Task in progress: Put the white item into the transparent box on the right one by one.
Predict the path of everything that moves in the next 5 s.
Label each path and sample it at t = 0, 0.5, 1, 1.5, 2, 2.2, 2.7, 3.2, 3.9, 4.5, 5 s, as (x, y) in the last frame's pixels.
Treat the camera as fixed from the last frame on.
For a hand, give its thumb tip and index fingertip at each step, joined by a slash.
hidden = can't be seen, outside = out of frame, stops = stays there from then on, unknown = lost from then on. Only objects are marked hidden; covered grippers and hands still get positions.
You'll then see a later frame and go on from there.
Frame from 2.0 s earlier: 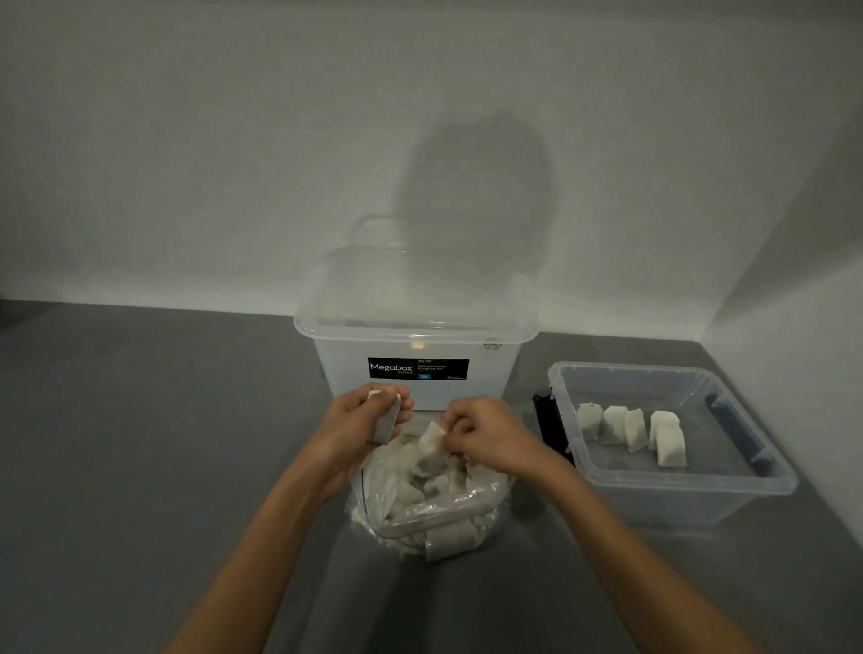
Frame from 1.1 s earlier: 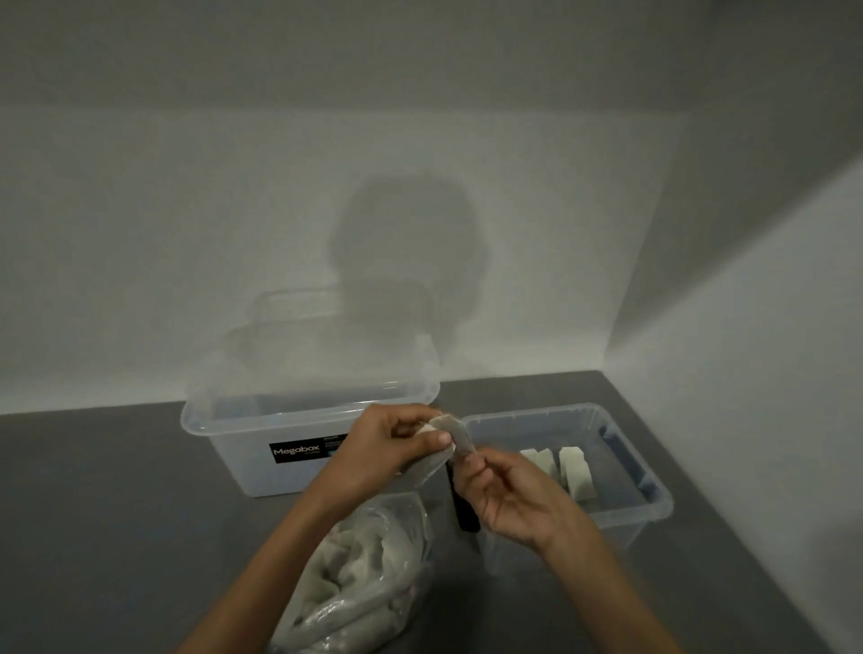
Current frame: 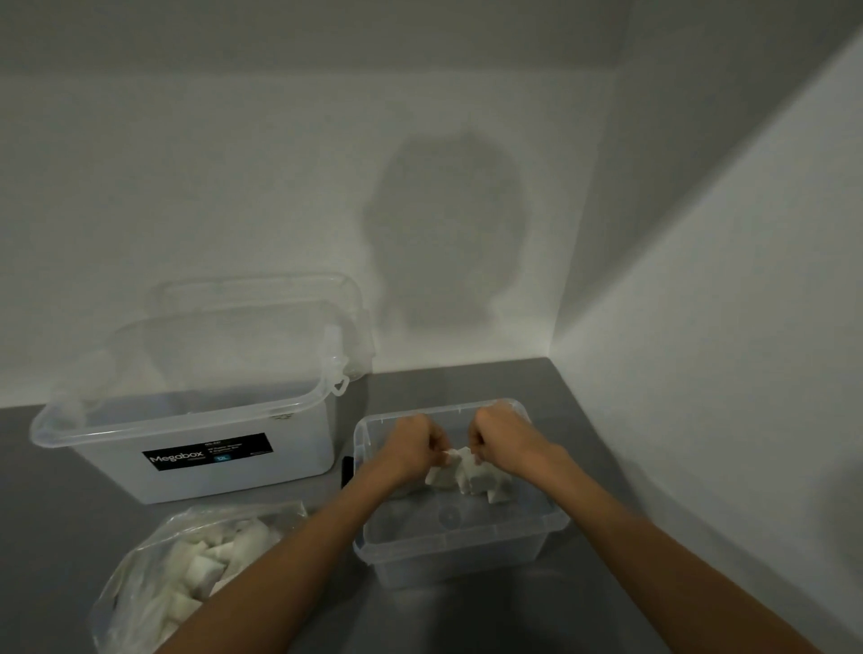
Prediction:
white tea bag: hidden hidden hidden hidden hidden hidden hidden (149, 558) (149, 557) (136, 545) (147, 549)
left hand: (450, 455)/(448, 451) (433, 456)/(436, 453) (434, 451)/(432, 442) (435, 437)/(429, 437) (251, 486)/(247, 494) (211, 555)/(212, 568) (227, 568)/(224, 580) (165, 520)/(167, 518) (165, 520)/(171, 519) (140, 524)/(145, 519) (179, 517)/(189, 515)
right hand: (480, 446)/(477, 454) (481, 443)/(472, 446) (482, 440)/(475, 441) (474, 417)/(472, 422) (284, 447)/(283, 457) (231, 493)/(230, 501) (260, 528)/(251, 526) (217, 513)/(212, 516) (211, 500)/(199, 503) (230, 537)/(229, 547) (217, 500)/(215, 492)

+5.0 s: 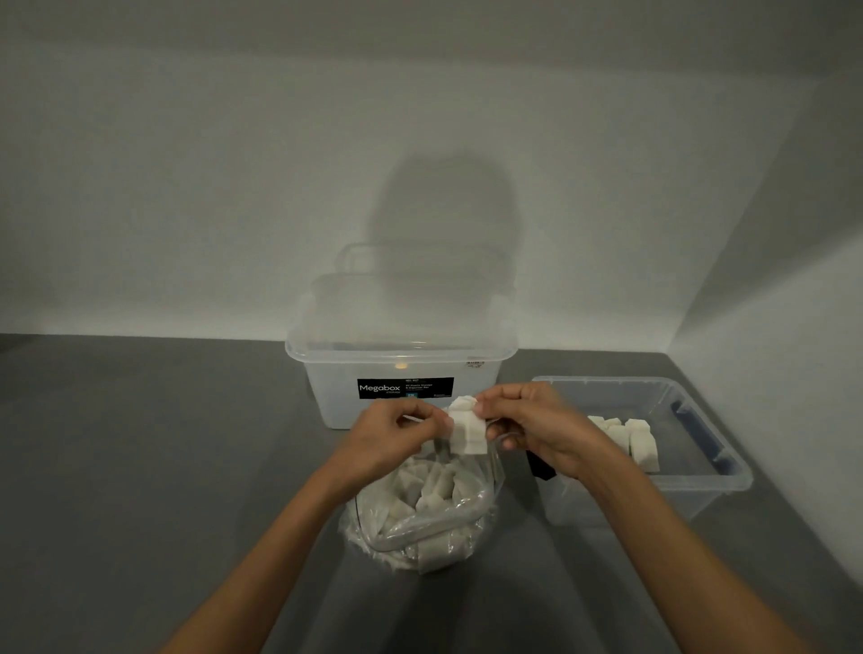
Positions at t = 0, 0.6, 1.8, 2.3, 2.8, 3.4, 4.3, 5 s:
white tea bag: (441, 440) (577, 394) (580, 443) (576, 441) stops
white tea bag: (467, 427) (595, 384) (600, 442) stops
white tea bag: hidden hidden hidden hidden hidden hidden (432, 462) (424, 483)
left hand: (449, 422)/(451, 423) (581, 382)/(577, 381) (569, 416)/(567, 413) (569, 416)/(567, 405) (589, 378)/(570, 379) (443, 434)/(435, 447) (426, 455)/(416, 457) (445, 438)/(430, 408)
right hand: (474, 415)/(466, 409) (590, 353)/(585, 373) (610, 425)/(598, 425) (612, 418)/(606, 420) (623, 390)/(619, 396) (484, 422)/(477, 429) (466, 449)/(457, 440) (461, 435)/(458, 437)

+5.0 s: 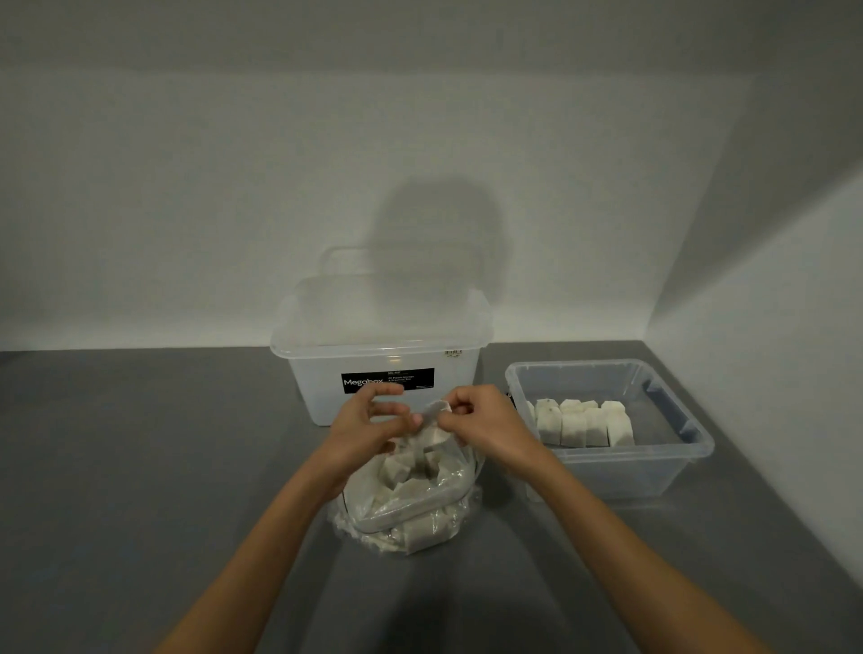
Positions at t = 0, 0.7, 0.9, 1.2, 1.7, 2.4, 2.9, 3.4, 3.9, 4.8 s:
white tea bag: (401, 460) (445, 427) (433, 419) (429, 404) (522, 364) (565, 417) (571, 411) (543, 415) stops
white tea bag: (434, 432) (429, 402) (462, 365) (446, 399) (551, 377) (615, 405) (595, 408) (558, 414) hidden hidden
left hand: (422, 420)/(407, 395) (442, 437)/(441, 410) (431, 429)/(431, 413) (430, 399)/(429, 391) (529, 348)/(528, 352) (543, 397)/(539, 398) (531, 391)/(534, 392) (535, 357)/(529, 366) (511, 395)/(506, 384) (387, 410)/(385, 400)
right hand: (437, 417)/(435, 419) (435, 384)/(433, 384) (470, 346)/(468, 343) (458, 391)/(447, 391) (536, 364)/(532, 363) (605, 394)/(599, 398) (581, 399)/(573, 402) (553, 400)/(544, 403) (537, 398)/(531, 399) (448, 378)/(451, 385)

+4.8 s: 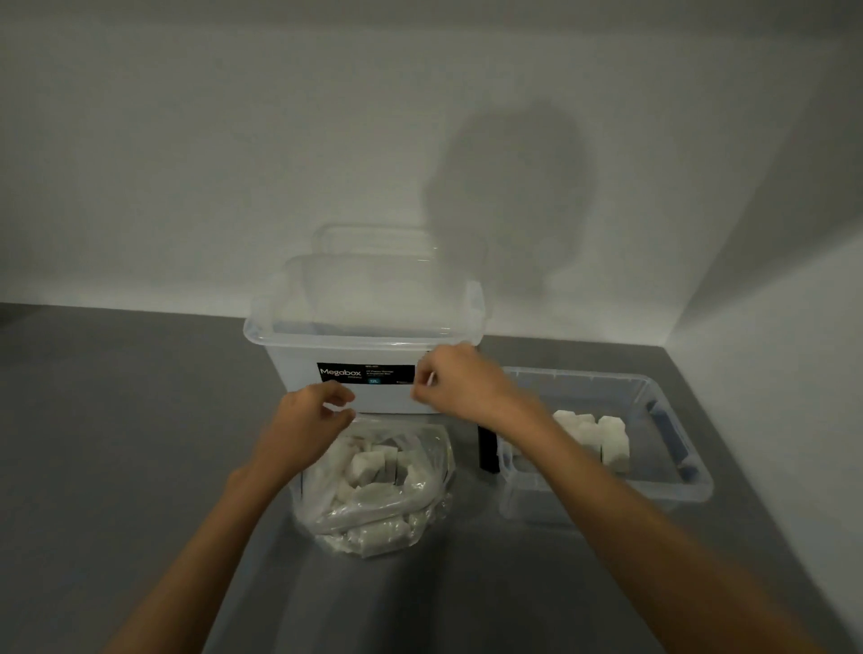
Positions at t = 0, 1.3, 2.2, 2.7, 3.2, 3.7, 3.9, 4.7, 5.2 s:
white tea bag: hidden (368, 415) (347, 414) (369, 412) (479, 368) (559, 396) (576, 424) (588, 454) (588, 455)
white tea bag: hidden (375, 441) (389, 411) (399, 405) (497, 357) (620, 405) (621, 441) (618, 458) (617, 459)
left hand: (352, 410)/(353, 398) (341, 402)/(352, 398) (337, 413)/(348, 403) (387, 408)/(380, 410) (476, 350)/(489, 359) (571, 374)/(568, 371) (576, 399)/(580, 399) (582, 423)/(582, 427) (585, 427)/(584, 426)
right hand: (413, 386)/(417, 393) (388, 416)/(384, 425) (402, 426)/(397, 410) (413, 388)/(409, 391) (500, 334)/(496, 334) (629, 381)/(615, 386) (627, 409)/(616, 415) (606, 414)/(598, 415) (604, 419)/(598, 418)

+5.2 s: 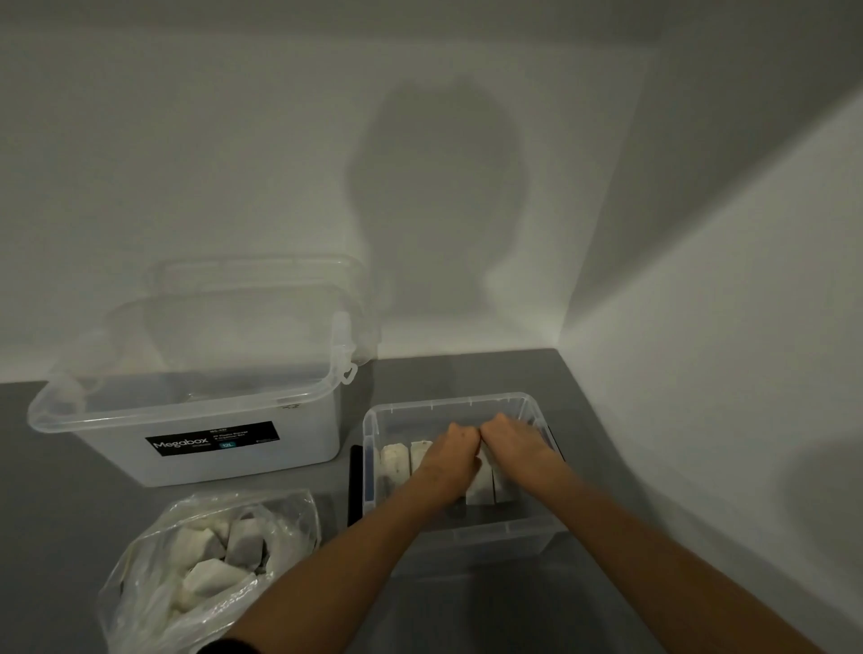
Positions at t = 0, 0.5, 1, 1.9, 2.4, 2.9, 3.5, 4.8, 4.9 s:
white tea bag: hidden hidden hidden (190, 524) (179, 520) (264, 433) (427, 451) (424, 481) (424, 481)
white tea bag: hidden hidden hidden hidden hidden (319, 451) (458, 449) (455, 483) (455, 483)
left hand: (475, 452)/(475, 450) (444, 400)/(449, 394) (247, 462)/(256, 454) (175, 513)/(177, 508) (157, 502)/(162, 503) (249, 410)/(253, 413) (420, 429)/(426, 428) (414, 410)/(410, 409) (387, 400)/(382, 398)
right hand: (491, 441)/(487, 439) (486, 388)/(480, 386) (271, 468)/(271, 464) (232, 514)/(228, 527) (216, 562)/(223, 548) (341, 428)/(332, 428) (480, 428)/(461, 433) (469, 423)/(459, 429) (458, 405)/(449, 410)

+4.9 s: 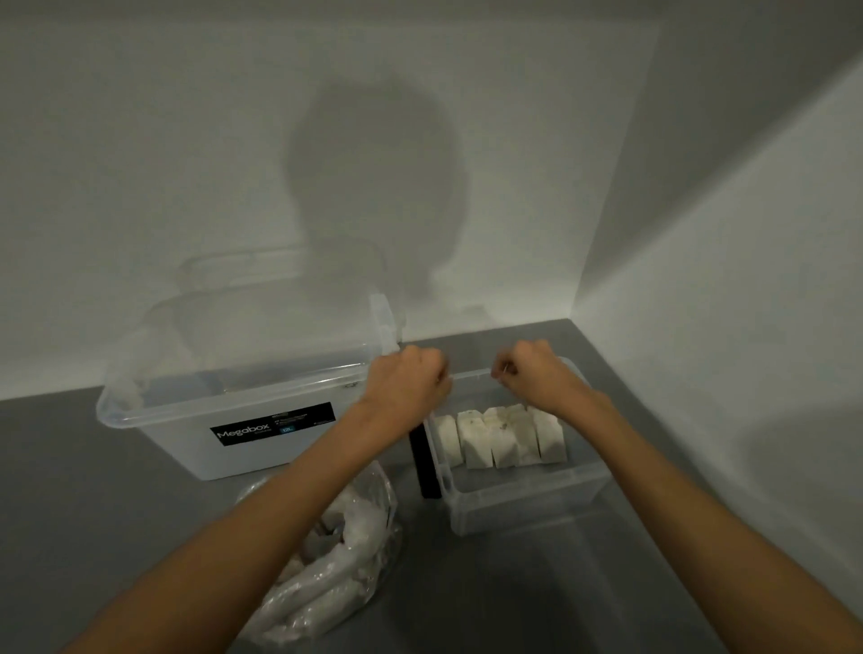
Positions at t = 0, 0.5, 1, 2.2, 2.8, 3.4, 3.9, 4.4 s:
white tea bag: hidden hidden hidden (298, 474) (235, 520) (245, 486) (322, 487) (369, 436)
white tea bag: hidden hidden hidden hidden hidden (310, 477) (331, 459) (386, 426)
left hand: (447, 369)/(438, 369) (295, 463)/(297, 468) (249, 503)/(264, 491) (254, 462)/(262, 472) (216, 500)/(202, 497) (220, 484)/(227, 478) (312, 489)/(314, 470) (378, 412)/(374, 412)
right hand: (507, 371)/(498, 377) (319, 474)/(311, 478) (280, 541)/(285, 533) (309, 480)/(311, 477) (273, 524)/(276, 510) (329, 477)/(323, 475) (322, 494)/(312, 498) (366, 404)/(376, 403)

